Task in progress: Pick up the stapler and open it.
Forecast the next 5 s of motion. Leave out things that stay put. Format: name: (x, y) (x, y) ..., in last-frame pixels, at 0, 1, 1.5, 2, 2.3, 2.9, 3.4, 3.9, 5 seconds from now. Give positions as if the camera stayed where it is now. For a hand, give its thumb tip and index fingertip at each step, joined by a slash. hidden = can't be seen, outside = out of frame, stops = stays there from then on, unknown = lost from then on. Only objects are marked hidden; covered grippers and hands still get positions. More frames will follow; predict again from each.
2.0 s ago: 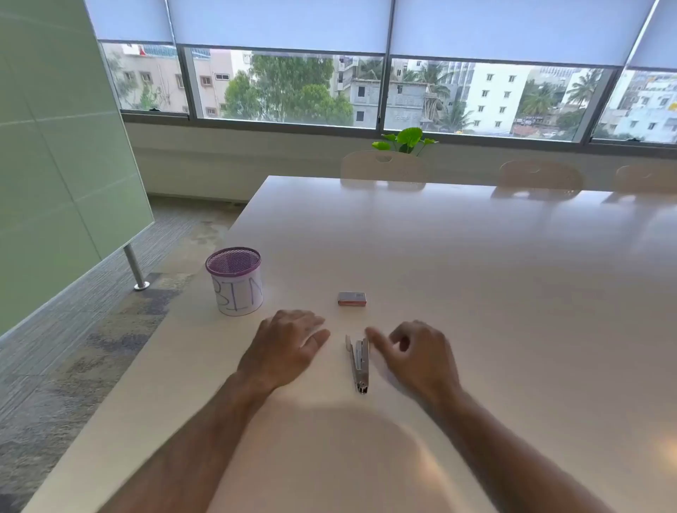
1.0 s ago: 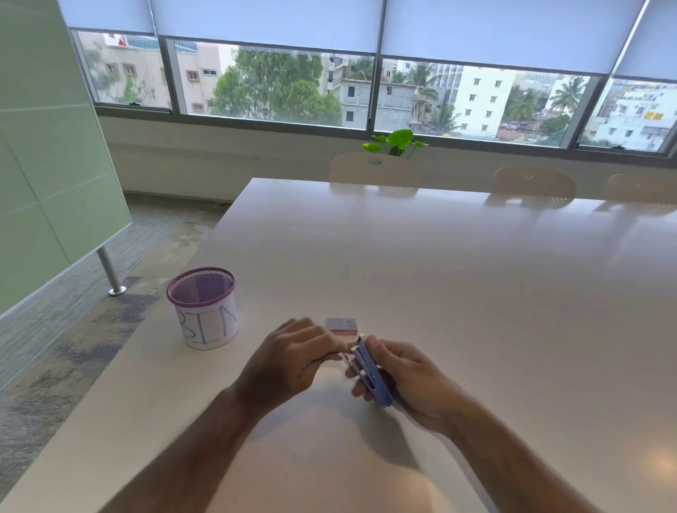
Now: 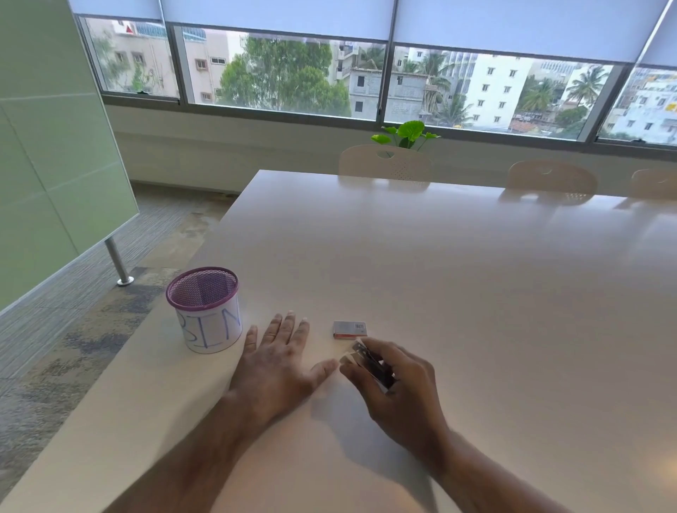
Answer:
blue and silver stapler: (372, 366) (374, 371) (375, 369) (375, 369) (374, 369) (386, 366) (386, 376) (370, 379) (372, 358)
left hand: (331, 357)/(305, 312) (332, 357)/(305, 311) (333, 357)/(305, 311) (333, 357)/(305, 311) (332, 357)/(304, 311) (332, 353)/(324, 320) (362, 357)/(367, 327) (356, 359)/(359, 337) (373, 338)/(385, 336)
right hand: (345, 363)/(354, 344) (346, 371)/(356, 350) (349, 367)/(358, 345) (349, 368)/(357, 347) (347, 370)/(355, 348) (393, 326)/(362, 337) (379, 333)/(367, 354) (381, 329)/(346, 365) (362, 352)/(362, 368)

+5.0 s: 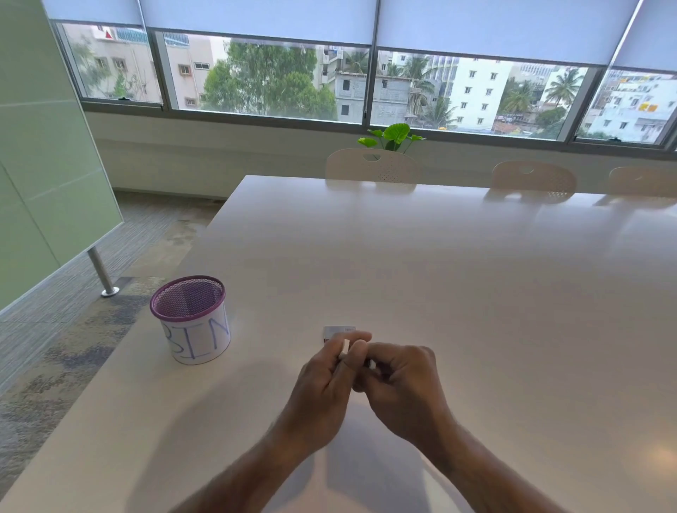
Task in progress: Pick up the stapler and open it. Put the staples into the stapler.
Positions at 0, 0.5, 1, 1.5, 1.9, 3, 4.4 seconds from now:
blue and silver stapler: (362, 363) (337, 364) (350, 333) (390, 373) (389, 404) (373, 403) (374, 415)
left hand: (363, 342)/(374, 340) (303, 316)/(330, 315) (293, 335)/(311, 318) (346, 371)/(362, 347) (347, 339)/(360, 333) (326, 334)/(339, 331) (340, 336)/(356, 330)
right hand: (351, 357)/(352, 373) (350, 349)/(349, 337) (399, 321)/(396, 308) (399, 310)/(372, 314) (346, 351)/(337, 379) (386, 395)/(326, 365) (348, 365)/(351, 359)

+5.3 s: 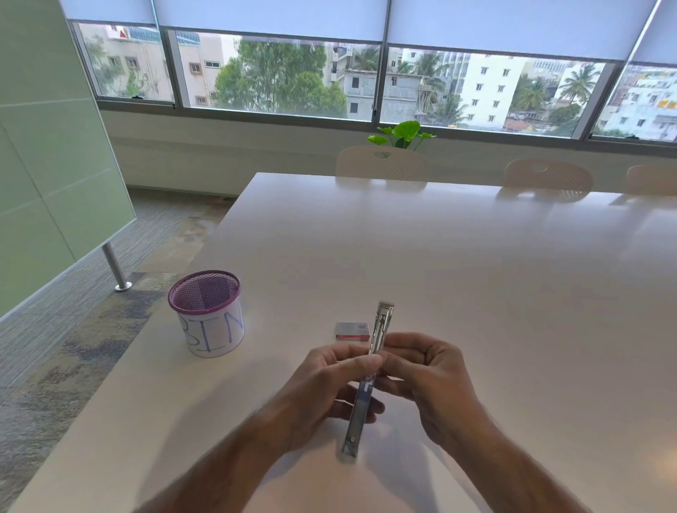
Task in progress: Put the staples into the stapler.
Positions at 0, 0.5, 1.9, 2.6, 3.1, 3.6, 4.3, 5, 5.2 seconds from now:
blue and silver stapler: (367, 379) (363, 375) (369, 370) (373, 376) (369, 373) (374, 360) (395, 363) (367, 353) (345, 357)
left hand: (383, 359)/(390, 359) (371, 346)/(389, 376) (374, 351)/(389, 374) (379, 355)/(393, 381) (377, 349)/(390, 370) (389, 367)/(368, 374) (377, 361)/(370, 363) (378, 361)/(353, 363) (367, 351)/(351, 376)
right hand: (376, 358)/(376, 342) (373, 354)/(376, 339) (396, 319)/(393, 304) (392, 343)/(397, 326) (378, 350)/(378, 337) (393, 353)/(356, 348) (390, 365)/(376, 362) (380, 366)/(356, 355) (368, 392)/(354, 388)

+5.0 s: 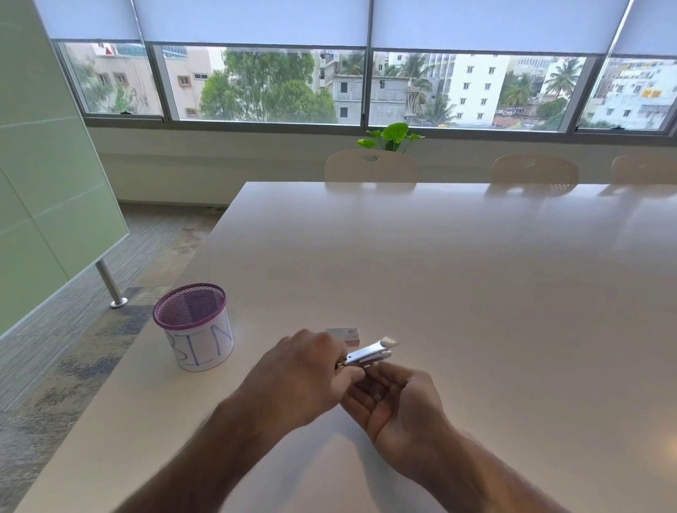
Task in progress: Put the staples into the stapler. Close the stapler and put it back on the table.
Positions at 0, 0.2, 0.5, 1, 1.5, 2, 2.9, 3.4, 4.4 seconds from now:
blue and silver stapler: (352, 359) (331, 364) (313, 382) (318, 389) (315, 395) (319, 390) (346, 413) (345, 417) (339, 419)
left hand: (364, 366)/(339, 370) (352, 357)/(337, 383) (328, 355)/(331, 384) (321, 358)/(341, 390) (313, 375)/(330, 386) (323, 360)/(344, 396) (334, 432)/(344, 401) (334, 436)/(343, 404) (344, 350)/(311, 297)
right hand: (368, 371)/(342, 361) (357, 398)/(342, 394) (390, 409)/(366, 424) (221, 295)/(204, 300) (200, 288)/(195, 289) (261, 303)/(248, 297) (367, 423)/(362, 409) (367, 431)/(363, 415) (350, 342)/(348, 299)

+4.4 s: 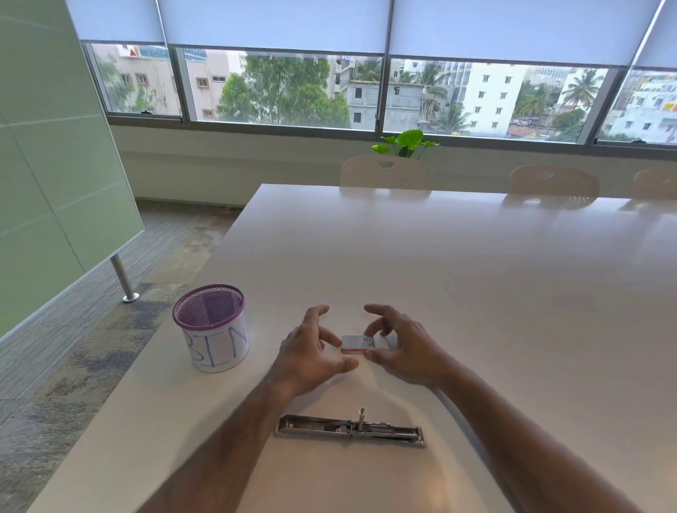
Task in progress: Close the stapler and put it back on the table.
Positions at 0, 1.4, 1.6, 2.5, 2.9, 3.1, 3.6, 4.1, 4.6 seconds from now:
left hand: (360, 359)/(328, 303) (362, 345)/(364, 321) (361, 343)/(363, 326) stops
right hand: (365, 351)/(365, 306) (377, 355)/(374, 339) (384, 358)/(384, 351) (389, 350)/(375, 346) (390, 348)/(371, 343) (392, 351)/(375, 346) (392, 353)/(379, 348) (393, 357)/(392, 344) (391, 341)/(390, 332)

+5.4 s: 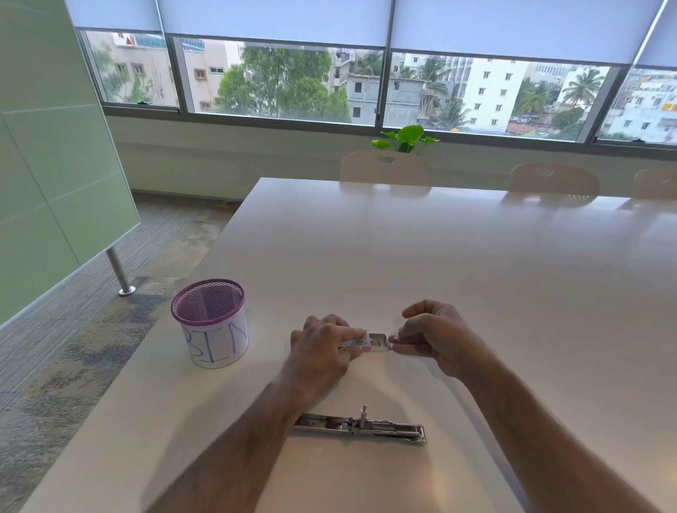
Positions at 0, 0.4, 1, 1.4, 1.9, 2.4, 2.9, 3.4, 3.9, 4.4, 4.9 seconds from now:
blue and silver stapler: (355, 427) (355, 427) (355, 427) (355, 427) (355, 427) (355, 427) (356, 427) (365, 393) (377, 386) (375, 390) (378, 382)
short strip of staples: (394, 338) (391, 336) (386, 332) (383, 330) (382, 325) (385, 371) (424, 358) (420, 349) (409, 347) (401, 344) (407, 339)
left hand: (361, 340)/(364, 322) (361, 341)/(365, 324) (361, 342)/(365, 324) (362, 340)/(362, 314) (379, 326)/(382, 326) (388, 371)/(384, 375) (369, 464)/(374, 408) (380, 399)/(372, 391) (408, 379)/(410, 358) (386, 341)/(407, 353) (389, 357)/(403, 342)
right hand: (401, 336)/(402, 320) (382, 338)/(384, 319) (377, 340)/(379, 321) (387, 327)/(381, 311) (378, 333)/(379, 315) (381, 377)/(375, 371) (420, 368)/(428, 371) (415, 358)/(420, 358) (406, 353)/(411, 355) (402, 351)/(404, 351) (411, 347)/(406, 345)

